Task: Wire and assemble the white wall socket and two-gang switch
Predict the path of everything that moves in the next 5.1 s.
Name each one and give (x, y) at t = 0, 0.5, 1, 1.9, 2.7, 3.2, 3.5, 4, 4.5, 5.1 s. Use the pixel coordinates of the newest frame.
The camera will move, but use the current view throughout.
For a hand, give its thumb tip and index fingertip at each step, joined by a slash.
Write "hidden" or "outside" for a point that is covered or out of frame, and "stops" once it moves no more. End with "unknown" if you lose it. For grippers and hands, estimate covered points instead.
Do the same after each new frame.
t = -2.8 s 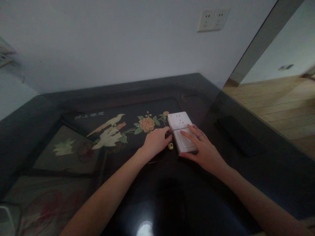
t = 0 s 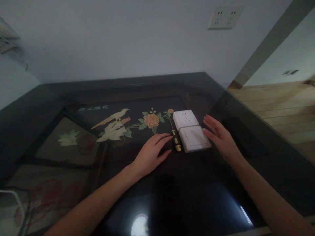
left hand: (168, 151)/(172, 139) (127, 177)/(119, 187) (132, 188)/(117, 194) (135, 186)/(119, 191) (135, 190)/(121, 194) (135, 186)/(122, 190) (135, 187)/(122, 191) (134, 187)/(122, 192) (136, 184)/(123, 190) (138, 182)/(125, 189)
right hand: (203, 129)/(205, 116) (145, 173)/(149, 173) (131, 182)/(148, 187) (132, 188)/(145, 189) (132, 191)/(145, 190) (131, 191)/(146, 190) (130, 193)/(146, 190) (130, 193)/(145, 191) (132, 188)/(143, 187) (131, 193)/(143, 190)

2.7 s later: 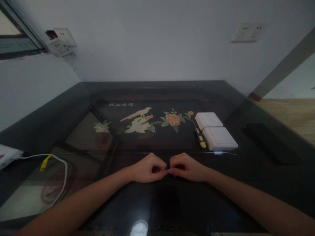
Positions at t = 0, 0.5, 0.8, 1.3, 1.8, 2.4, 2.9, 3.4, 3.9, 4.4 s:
left hand: (167, 174)/(155, 175) (166, 171)/(155, 173) (166, 172)/(155, 173) (165, 173)/(155, 174) (168, 170)/(156, 173) (170, 168)/(157, 172) (170, 171)/(164, 176) stops

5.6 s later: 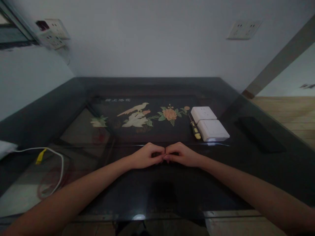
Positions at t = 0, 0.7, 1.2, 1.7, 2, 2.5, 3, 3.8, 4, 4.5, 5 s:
yellow and black screwdriver: (194, 128) (194, 128) (194, 128) (194, 128) (194, 128) (194, 128) (195, 130) (161, 138) (148, 142) (146, 145) hidden
white switch box: (213, 130) (213, 130) (213, 130) (213, 130) (213, 130) (213, 130) (209, 129) (197, 136) (185, 142) (165, 142) (167, 142)
white five-hole socket box: (203, 114) (203, 114) (203, 114) (203, 114) (203, 114) (203, 114) (201, 113) (189, 118) (177, 122) (166, 121) (166, 121)
left hand: (167, 157)/(160, 163) (166, 157)/(160, 163) (166, 156)/(160, 162) (167, 155)/(160, 161) (167, 154)/(160, 159) (177, 149)/(178, 149) (199, 134)/(197, 127) (166, 149)/(164, 143) (154, 152)/(151, 147) (152, 156)/(153, 140) (161, 157)/(160, 133)
right hand: (162, 159)/(168, 163) (162, 161)/(159, 158) (162, 160)/(158, 156) (162, 160)/(158, 156) (161, 160)/(157, 154) (217, 121)/(212, 124) (210, 119)/(210, 114) (196, 127)/(193, 121) (183, 133)/(180, 125) (165, 133)/(166, 125) (172, 128)/(169, 120)

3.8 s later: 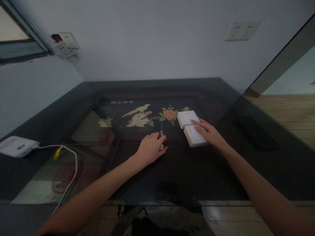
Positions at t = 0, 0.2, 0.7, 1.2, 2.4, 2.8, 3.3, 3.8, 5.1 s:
yellow and black screwdriver: (161, 137) (150, 141) (148, 143) hidden (147, 142) (143, 133) (171, 144) (176, 140) (195, 120)
white switch box: (196, 135) (184, 141) (165, 141) (167, 141) (165, 144) (161, 146) (161, 148) (162, 147) (159, 154)
white five-hole socket box: (188, 119) (176, 123) (166, 122) (166, 122) (177, 119) stops
left hand: (166, 147)/(164, 142) (154, 149)/(153, 145) (153, 153)/(154, 139) (161, 154)/(160, 132) (150, 146)/(152, 143) (146, 140)/(149, 133) (154, 153)/(155, 144) (164, 170)/(157, 134) (160, 170)/(158, 139)
right hand: (194, 127)/(191, 122) (182, 132)/(179, 125) (164, 132)/(166, 125) (171, 128)/(168, 121) (167, 155)/(161, 139) (164, 150)/(160, 136) (168, 143)/(165, 138) (170, 140)/(168, 138) (189, 119)/(197, 112)

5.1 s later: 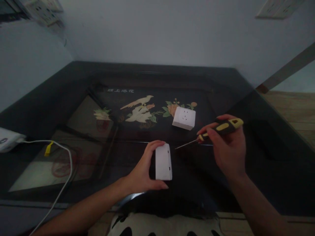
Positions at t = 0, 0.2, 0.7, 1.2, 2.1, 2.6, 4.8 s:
yellow and black screwdriver: (214, 131) (218, 124) (204, 122) (198, 123) (140, 129) (145, 126) (199, 152)
white switch box: (163, 162) (163, 161) (165, 162) (165, 162) (166, 165) (167, 164) (173, 157)
left hand: (166, 186)/(163, 144) (163, 157)/(162, 141) (168, 157)/(165, 146) (168, 156)/(165, 146) (167, 154)/(164, 142) (174, 189)/(162, 141) (162, 170)/(161, 163)
right hand: (206, 127)/(216, 119) (224, 110)/(223, 110) (196, 113)/(203, 112) (189, 117)/(196, 115) (126, 133)/(115, 119) (131, 132)/(121, 114) (210, 154)/(204, 152)

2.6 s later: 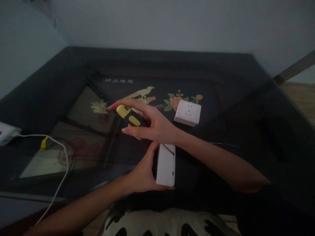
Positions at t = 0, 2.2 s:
yellow and black screwdriver: (140, 125) (205, 161)
white switch box: (166, 165) (173, 162)
left hand: (173, 193)/(162, 140) (161, 172)/(159, 165)
right hand: (122, 133)/(110, 111) (219, 166)/(211, 162)

